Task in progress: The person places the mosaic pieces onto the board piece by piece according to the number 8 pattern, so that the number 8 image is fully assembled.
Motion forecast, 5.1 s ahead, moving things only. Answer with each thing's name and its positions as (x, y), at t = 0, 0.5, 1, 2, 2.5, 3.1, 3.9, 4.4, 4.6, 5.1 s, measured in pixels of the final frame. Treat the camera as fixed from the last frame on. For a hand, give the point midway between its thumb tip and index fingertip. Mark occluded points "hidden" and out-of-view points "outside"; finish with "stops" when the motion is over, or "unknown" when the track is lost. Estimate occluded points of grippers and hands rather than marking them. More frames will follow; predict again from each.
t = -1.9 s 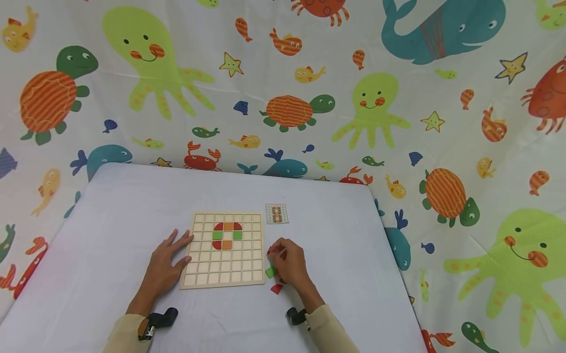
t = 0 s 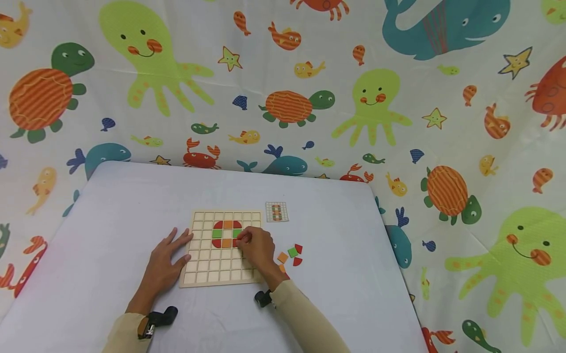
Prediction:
red quarter-circle tile: (298, 249) (298, 249) (298, 249) (298, 249) (298, 248) (295, 248) (284, 239) (266, 237) (253, 239) (225, 248)
right hand: (231, 241) (233, 240) (259, 233) (297, 245) (295, 249) (292, 248) (279, 240) (259, 236) (248, 236) (220, 247)

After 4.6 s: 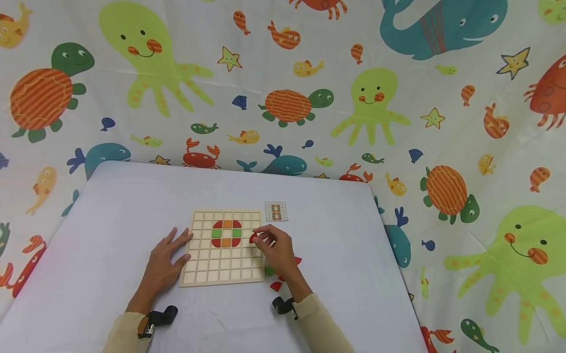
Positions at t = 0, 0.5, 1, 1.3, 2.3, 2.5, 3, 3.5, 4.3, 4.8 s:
red quarter-circle tile: (253, 238) (225, 247) (214, 254) stops
orange square tile: hidden hidden hidden hidden hidden hidden (281, 257) (282, 257) (248, 250) (226, 250)
right hand: (248, 236) (220, 246) (210, 250) (209, 252) (254, 243) (267, 244) (276, 256) (277, 257) (243, 249) (222, 250)

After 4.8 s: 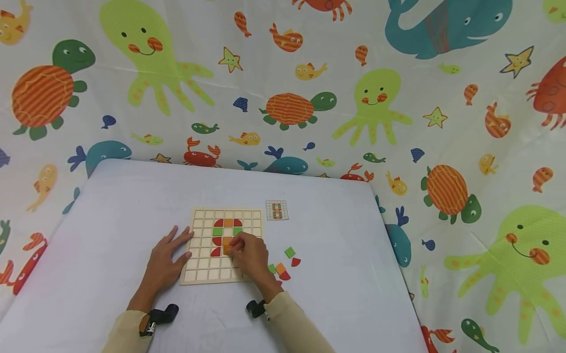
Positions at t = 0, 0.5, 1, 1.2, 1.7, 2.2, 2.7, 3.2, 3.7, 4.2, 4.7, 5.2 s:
red quarter-circle tile: (295, 262) (295, 262) (295, 262) (295, 262) (295, 262) (295, 262) (296, 263) (299, 262) (285, 252) (265, 250) (247, 246) (239, 250)
right hand: (223, 249) (222, 250) (238, 246) (252, 246) (276, 246) (288, 247) (290, 257) (290, 264) (279, 254) (259, 250) (244, 246) (234, 247)

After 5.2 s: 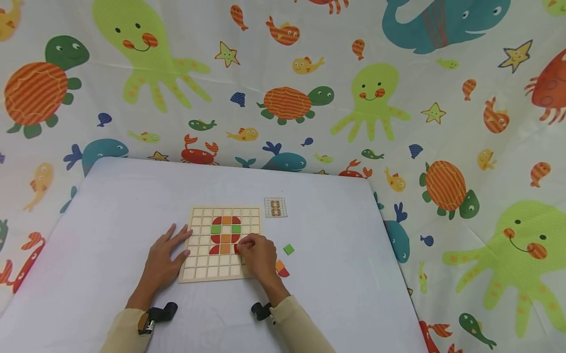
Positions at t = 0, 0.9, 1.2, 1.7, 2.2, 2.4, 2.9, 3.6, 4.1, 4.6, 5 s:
orange square tile: (279, 265) (279, 265) (279, 265) (279, 265) (279, 264) (278, 266) (273, 259) (231, 266) (224, 270) stops
right hand: (233, 245) (230, 245) (245, 243) (274, 248) (274, 267) (274, 267) (269, 260) (225, 265) (219, 269) (234, 261) (270, 251)

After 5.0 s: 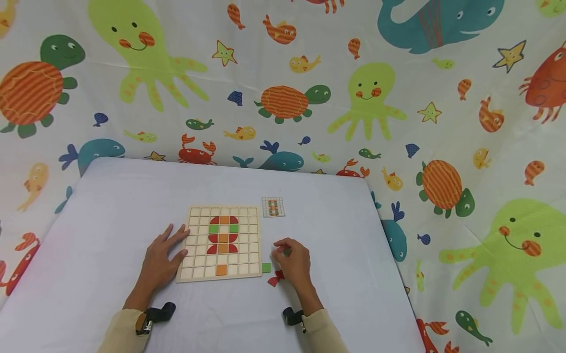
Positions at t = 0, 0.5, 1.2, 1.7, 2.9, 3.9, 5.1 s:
green square tile: (286, 248) (286, 248) (287, 248) (268, 247) (210, 260) stops
green square tile: (266, 268) (266, 268) (266, 268) (266, 268) (266, 268) (266, 268) (251, 260)
right hand: (268, 250) (277, 258) (284, 251) (265, 247) (207, 258) (257, 258) (242, 263)

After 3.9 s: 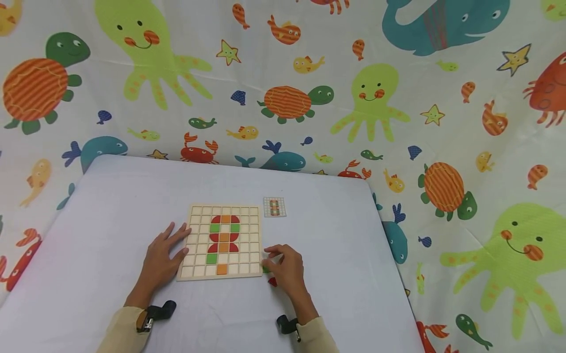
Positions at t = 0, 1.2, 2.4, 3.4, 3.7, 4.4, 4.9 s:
green square tile: (266, 268) (251, 259) (233, 257) stops
red quarter-circle tile: hidden hidden hidden (280, 274) (279, 274) (249, 259) (221, 262)
right hand: (257, 258) (243, 262) (233, 258) (277, 274) (276, 275) (245, 261) (217, 264)

